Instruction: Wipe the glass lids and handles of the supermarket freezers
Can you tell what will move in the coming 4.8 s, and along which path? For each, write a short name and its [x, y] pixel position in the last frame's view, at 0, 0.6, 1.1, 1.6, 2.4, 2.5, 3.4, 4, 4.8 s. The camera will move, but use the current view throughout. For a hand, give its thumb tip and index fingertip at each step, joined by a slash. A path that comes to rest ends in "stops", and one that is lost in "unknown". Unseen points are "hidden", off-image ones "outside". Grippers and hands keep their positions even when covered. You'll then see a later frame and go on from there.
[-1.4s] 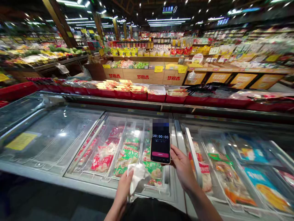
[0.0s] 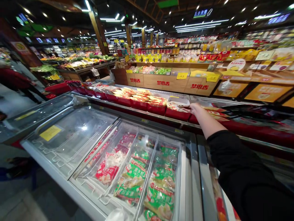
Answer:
black smartphone: [184, 116] [181, 109] hidden hidden hidden hidden hidden hidden hidden
white wiping tissue: [121, 210] [126, 199] [142, 192] [138, 196] [130, 180] [128, 185] [133, 189] [128, 172] [147, 176]

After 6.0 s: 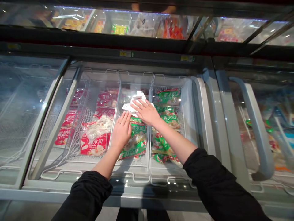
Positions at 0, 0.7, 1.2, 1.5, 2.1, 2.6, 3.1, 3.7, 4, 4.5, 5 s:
white wiping tissue: [136, 104] [154, 100] [178, 79] [169, 73] [139, 74] [172, 71] [148, 72] [185, 139] [183, 116] [181, 150] [186, 178]
left hand: [129, 124]/[132, 112] [129, 124]/[132, 112] [129, 124]/[131, 111] [128, 124]/[131, 110] [129, 110]/[131, 97] [134, 93]/[134, 83] [134, 93]/[134, 84] [140, 101]/[144, 92] [164, 127]/[168, 117] [164, 127]/[169, 116] [153, 140]/[162, 131]
right hand: [137, 110]/[132, 102] [149, 110]/[146, 101] [174, 83]/[174, 77] [164, 78]/[164, 72] [140, 82]/[138, 75] [168, 75]/[169, 69] [147, 78]/[145, 72] [183, 145]/[187, 132] [178, 121]/[179, 110] [177, 159]/[175, 145] [182, 187]/[185, 171]

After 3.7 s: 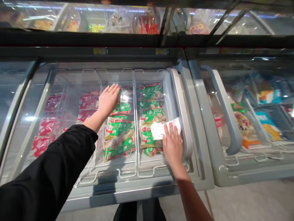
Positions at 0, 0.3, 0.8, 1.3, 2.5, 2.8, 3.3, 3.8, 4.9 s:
white wiping tissue: [165, 128] [162, 107] [163, 140] [170, 165] [125, 176] [180, 175] [129, 177] [137, 174] [161, 166]
left hand: [119, 97]/[123, 88] [145, 120]/[148, 110] [145, 119]/[149, 108] [135, 134]/[144, 124] [134, 151]/[139, 135] stops
right hand: [165, 134]/[166, 121] [158, 112]/[158, 101] [161, 149]/[157, 135] [167, 174]/[169, 159] [114, 198]/[116, 181] [170, 186]/[170, 173] [134, 183]/[128, 183] [139, 187]/[137, 181] [161, 178]/[155, 172]

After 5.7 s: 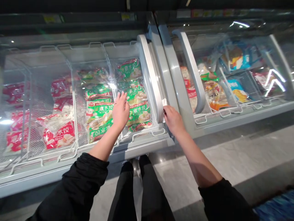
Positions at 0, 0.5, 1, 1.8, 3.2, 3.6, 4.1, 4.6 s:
white wiping tissue: [164, 105] [161, 86] [162, 91] [157, 71] [148, 48] [140, 23] [151, 64] [154, 61]
left hand: [126, 103]/[128, 94] [129, 98]/[131, 88] [132, 98]/[132, 87] [138, 71]/[136, 61] stops
right hand: [167, 115]/[161, 111] [164, 103]/[158, 92] [167, 107]/[159, 96] [161, 86]/[154, 77] [151, 56]/[146, 54] [143, 26]/[140, 29] [156, 73]/[150, 70] [155, 71]/[150, 70]

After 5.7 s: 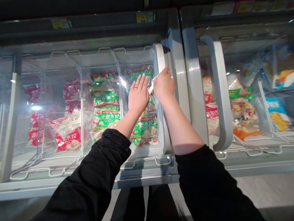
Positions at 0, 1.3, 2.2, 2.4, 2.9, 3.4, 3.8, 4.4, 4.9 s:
white wiping tissue: [153, 85] [151, 73] [148, 59] [152, 87] [160, 145] [168, 155] [166, 169] [142, 173] [91, 178]
left hand: [147, 90]/[149, 76] [147, 90]/[148, 76] [146, 90]/[147, 78] [146, 90]/[148, 77] [147, 91]/[149, 76] [143, 89]/[146, 78] [128, 130]/[134, 120] [108, 150]/[114, 138] [95, 152]/[105, 142]
right hand: [161, 75]/[166, 69] [157, 70]/[160, 53] [154, 55]/[150, 43] [158, 87]/[153, 66] [165, 152]/[164, 141] [173, 155]/[168, 144] [169, 177]/[166, 163] [145, 178]/[141, 171] [90, 186]/[89, 177]

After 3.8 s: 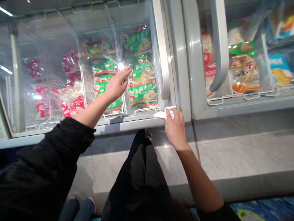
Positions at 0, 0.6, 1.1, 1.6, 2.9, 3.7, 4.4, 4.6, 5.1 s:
white wiping tissue: [164, 113] [143, 117] [96, 124] [121, 120] [88, 121] [59, 125] [51, 127] [61, 127] [23, 131]
left hand: [127, 80]/[132, 70] [109, 100]/[114, 87] [97, 101]/[106, 90] [48, 114]/[51, 103] [22, 118]/[21, 106] outside outside stops
right hand: [167, 118]/[165, 108] [146, 119]/[141, 116] [96, 129]/[94, 124] [120, 125]/[122, 118] [88, 128]/[90, 121] [59, 129]/[59, 129] [52, 131]/[52, 130] [60, 129]/[62, 128] [22, 134]/[26, 136]

